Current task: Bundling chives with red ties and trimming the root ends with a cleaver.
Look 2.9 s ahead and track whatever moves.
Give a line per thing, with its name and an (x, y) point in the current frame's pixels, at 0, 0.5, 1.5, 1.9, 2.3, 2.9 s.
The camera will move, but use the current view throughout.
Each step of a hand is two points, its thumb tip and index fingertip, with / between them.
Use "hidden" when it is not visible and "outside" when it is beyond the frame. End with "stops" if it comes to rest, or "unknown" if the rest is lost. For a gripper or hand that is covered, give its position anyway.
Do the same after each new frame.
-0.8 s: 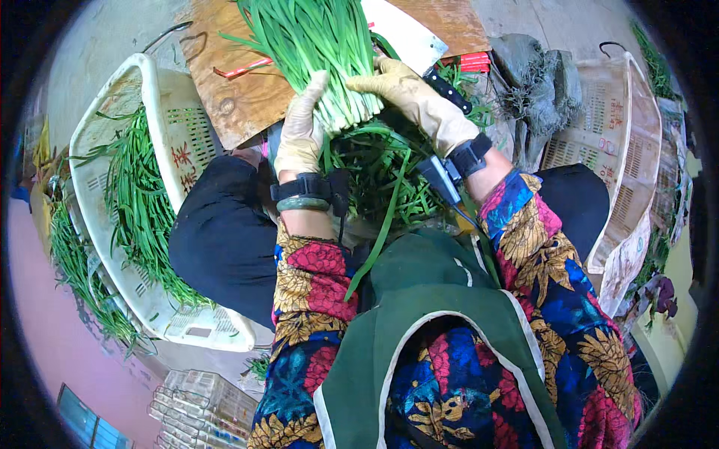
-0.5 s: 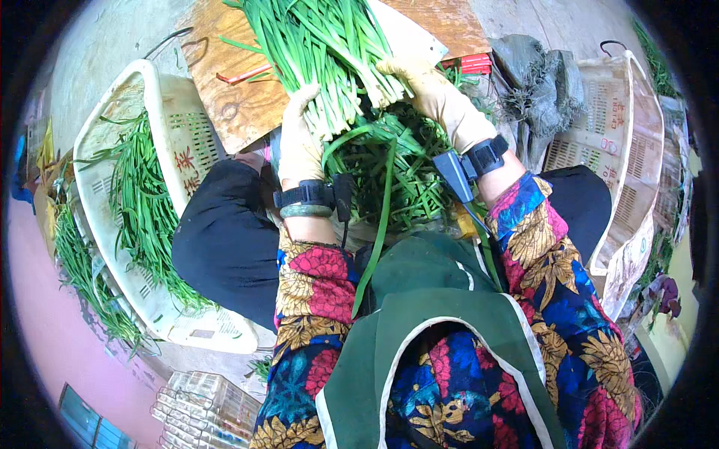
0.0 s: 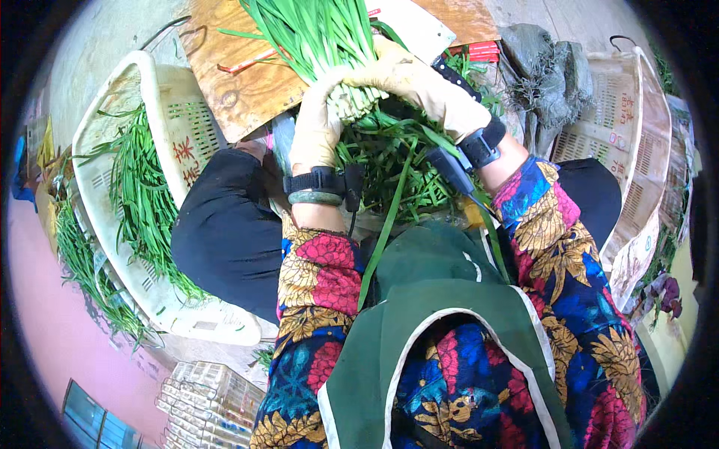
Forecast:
bunch of green chives: (322, 43) (327, 41) (348, 54) (337, 39) (329, 32) (336, 33)
left hand: (340, 72)/(340, 58) (350, 82)/(350, 69) (338, 69)/(344, 59) (338, 71)/(343, 61) (340, 73)/(346, 63) (329, 71)/(335, 59)
right hand: (344, 77)/(345, 53) (348, 97)/(343, 77) (451, 117)/(450, 115) (396, 69)/(395, 89) (385, 144)/(394, 152) (398, 70)/(416, 90)

